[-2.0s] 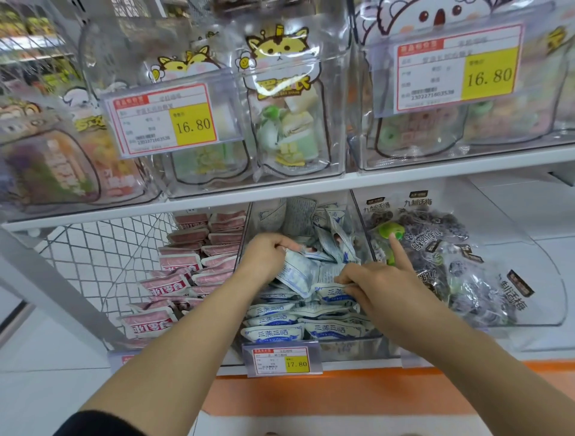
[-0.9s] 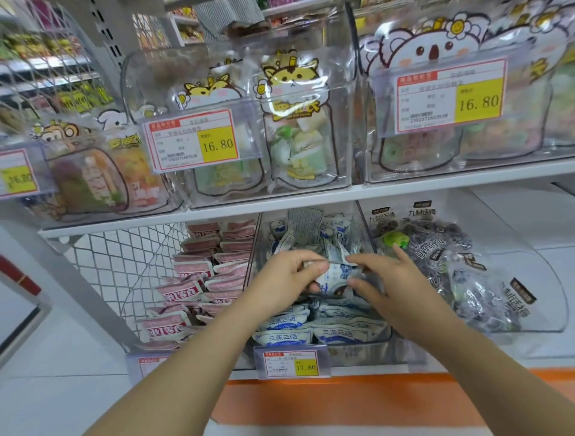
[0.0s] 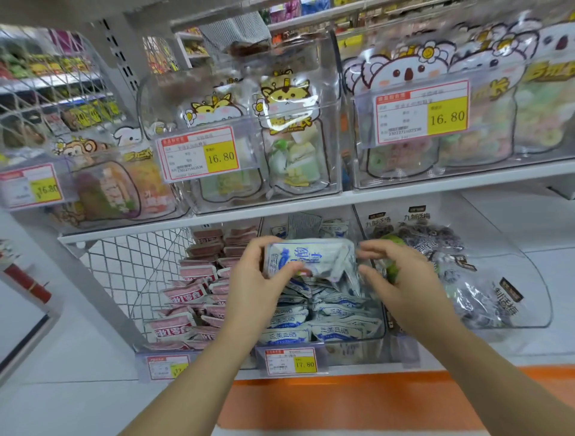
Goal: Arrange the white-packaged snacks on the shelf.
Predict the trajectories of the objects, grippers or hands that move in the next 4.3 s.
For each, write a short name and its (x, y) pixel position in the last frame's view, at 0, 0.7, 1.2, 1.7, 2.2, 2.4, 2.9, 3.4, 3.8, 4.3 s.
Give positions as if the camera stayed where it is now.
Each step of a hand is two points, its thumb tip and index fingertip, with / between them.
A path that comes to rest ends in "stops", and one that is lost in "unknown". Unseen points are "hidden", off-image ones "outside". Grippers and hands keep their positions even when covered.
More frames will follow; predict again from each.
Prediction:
white and blue snack packet: (308, 258) (349, 287) (333, 295) (335, 294) (335, 294) hidden hidden hidden hidden hidden
white and blue snack packet: hidden (333, 262) (333, 262) (346, 257) (323, 253) (341, 261) (383, 234) (394, 229) (386, 234) (371, 240)
white and blue snack packet: hidden hidden hidden hidden hidden hidden (340, 268) (336, 248) (343, 278) (339, 268)
left hand: (301, 262)/(287, 241) (346, 296)/(348, 295) (311, 275)/(326, 271) (336, 240)/(339, 236) (302, 244)/(303, 252) (318, 250)/(321, 256) (327, 270)/(334, 266) (319, 231)/(317, 234) (314, 267)/(328, 276) (317, 251)/(310, 241)
right hand: (358, 265)/(354, 245) (359, 289)/(349, 267) (349, 293)/(347, 291) (358, 309)/(355, 302) (345, 267)/(350, 245) (341, 259)/(347, 243) (381, 237)/(389, 239) (395, 234)/(407, 242) (380, 241)/(381, 224) (367, 249)/(364, 231)

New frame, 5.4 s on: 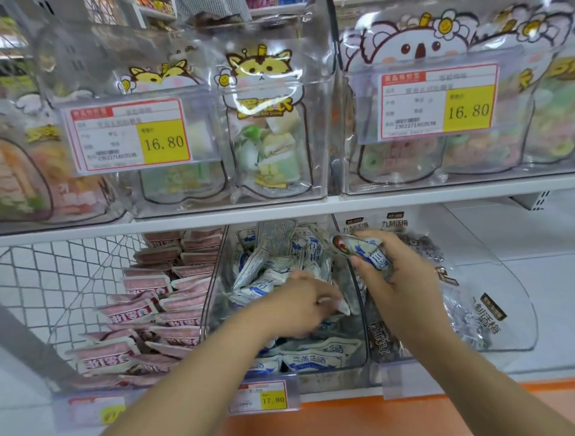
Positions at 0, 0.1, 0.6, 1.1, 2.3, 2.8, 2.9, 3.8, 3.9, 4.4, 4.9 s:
white and blue snack packet: (361, 250) (345, 249) (316, 279) hidden (314, 267) hidden hidden hidden hidden hidden hidden
white and blue snack packet: (336, 302) (335, 301) (334, 291) (333, 281) (323, 285) hidden hidden hidden hidden hidden hidden
white and blue snack packet: hidden hidden hidden (246, 293) (246, 293) (240, 293) (239, 287) (227, 264) (227, 264) (277, 315) (295, 339)
left hand: (338, 300)/(346, 294) (341, 305)/(346, 290) (307, 285)/(308, 250) (298, 281)/(315, 261) (210, 270)/(227, 256) (199, 278)/(220, 263) (197, 277)/(218, 262) (241, 277)/(239, 243) (229, 272)/(232, 245) (277, 318)/(287, 293) (295, 342)/(298, 327)
right hand: (351, 256)/(347, 237) (335, 254)/(329, 236) (320, 283)/(310, 282) (324, 240)/(318, 240) (304, 240)/(295, 244) (268, 293)/(266, 288) (263, 288)/(265, 287) (226, 266)/(228, 257) (245, 262)/(245, 254) (316, 363)/(323, 349) (341, 327)/(343, 327)

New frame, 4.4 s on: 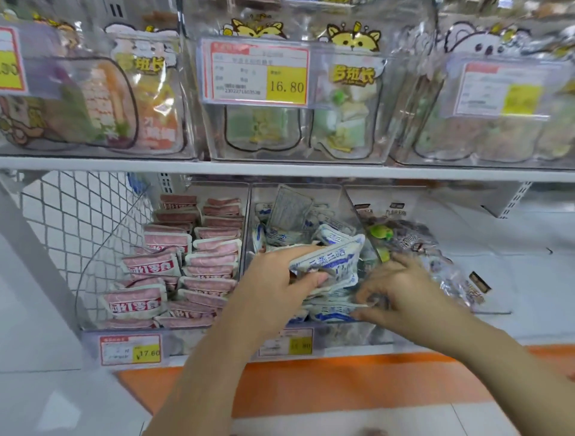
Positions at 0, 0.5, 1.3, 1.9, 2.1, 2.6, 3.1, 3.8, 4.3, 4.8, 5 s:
white and blue snack packet: (329, 263) (337, 288) (342, 303) (333, 298) stops
white and blue snack packet: hidden (293, 251) (293, 251) (293, 247) (281, 249) (273, 253) hidden hidden hidden hidden hidden
white and blue snack packet: hidden hidden hidden hidden hidden (278, 228) (275, 244) (244, 212) (197, 222) (192, 221) (191, 220)
left hand: (327, 266)/(334, 247) (336, 290)/(338, 279) (346, 291)/(338, 296) (271, 253)/(275, 242) (271, 255)/(281, 239) (244, 222)/(255, 217) (278, 240)/(266, 210) (226, 210)/(217, 196) (205, 218)/(182, 218) (201, 217)/(188, 225) (200, 218)/(184, 222)
right hand: (347, 313)/(350, 304) (359, 291)/(362, 290) (357, 308)/(355, 309) (316, 251)/(306, 243) (288, 246)/(286, 239) (305, 225)/(304, 223) (295, 240)/(290, 235) (267, 225)/(279, 211) (269, 231)/(264, 226) (288, 261)/(276, 249) (283, 242)/(286, 237)

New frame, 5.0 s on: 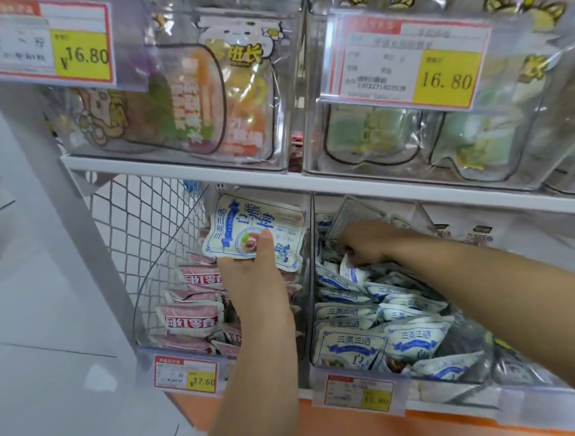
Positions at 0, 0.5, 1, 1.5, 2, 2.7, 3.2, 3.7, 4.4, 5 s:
white and blue snack packet: (256, 232) (259, 229) (263, 227) (267, 226) (265, 225) (270, 246) (244, 249) (259, 234) (268, 233) (265, 231)
white and blue snack packet: (353, 268) (349, 243) (334, 271) (340, 288) (340, 288) hidden hidden hidden hidden hidden
white and blue snack packet: hidden hidden hidden hidden hidden (361, 249) (254, 232) (266, 220) (275, 220) (272, 219)
white and blue snack packet: hidden hidden hidden hidden hidden hidden hidden (340, 280) (339, 283) (345, 251)
left hand: (266, 231)/(247, 233) (267, 227)/(255, 239) (272, 224)/(256, 234) (275, 222)/(260, 230) (276, 223)/(252, 226) (269, 232)/(249, 224) (269, 230)/(194, 219) (283, 217)/(215, 197) (295, 217)/(235, 195) (291, 215)/(230, 193)
right hand: (344, 260)/(347, 253) (350, 224)/(359, 229) (336, 272)/(332, 285) (319, 277)/(322, 248) (314, 287)/(330, 249) (379, 258)/(371, 220) (344, 239)/(335, 233) (324, 294)/(326, 258) (319, 296)/(324, 267) (364, 245)/(334, 230)

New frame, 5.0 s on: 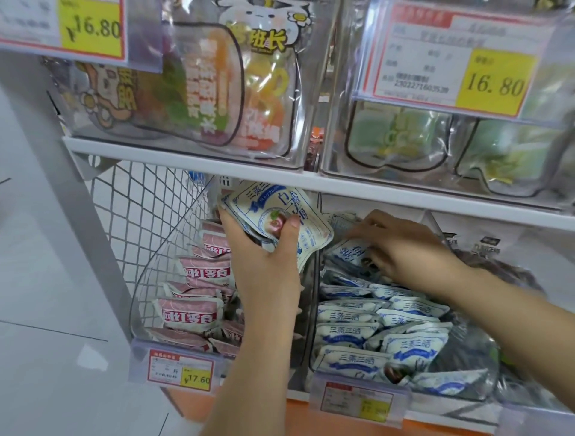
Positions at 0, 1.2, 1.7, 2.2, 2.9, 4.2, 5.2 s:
white and blue snack packet: (350, 254) (334, 263) (341, 269) (332, 260) (344, 267) stops
right hand: (370, 250)/(341, 233) (336, 266)/(352, 267) (341, 269)/(346, 275) (331, 262)/(324, 253) (360, 260)/(361, 265) (348, 283)/(341, 267) (340, 233)/(335, 221)

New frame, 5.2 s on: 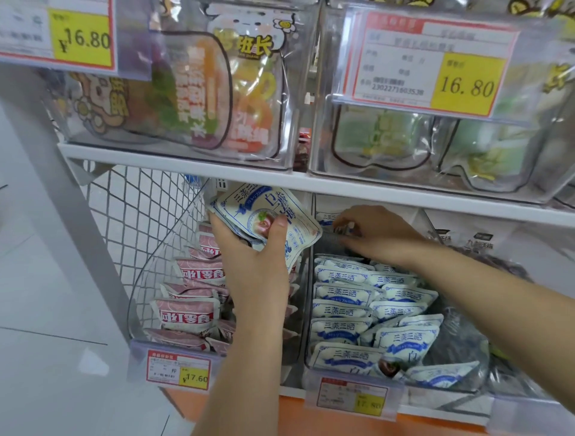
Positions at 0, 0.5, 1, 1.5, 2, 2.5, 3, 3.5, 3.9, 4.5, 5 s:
white and blue snack packet: (261, 227) (255, 228) (258, 226) (259, 228) (350, 263) (420, 287) (357, 227) (333, 231) (329, 230) (338, 225) (338, 225)
white and blue snack packet: (268, 218) (262, 217) (265, 218) (267, 218) (354, 255) (426, 306) (359, 235) (332, 242) (329, 238) (334, 236) (334, 236)
white and blue snack packet: (346, 228) (340, 237) (350, 222) (329, 228) hidden hidden hidden hidden hidden hidden hidden
left hand: (284, 216)/(229, 193) (277, 216)/(224, 195) (283, 213)/(226, 193) (283, 217)/(242, 196) (364, 266)/(346, 236) (419, 325)/(414, 263) (319, 258)/(321, 242) (319, 254)/(322, 240) stops
right hand: (334, 232)/(329, 220) (360, 221)/(351, 219) (372, 215)/(375, 228) (339, 229)/(335, 231) (368, 278)/(355, 222) (404, 329)/(394, 274) (357, 237)/(357, 206) (332, 251)/(322, 222) (320, 248)/(315, 217) (334, 274)/(355, 275) (328, 265)/(335, 272)

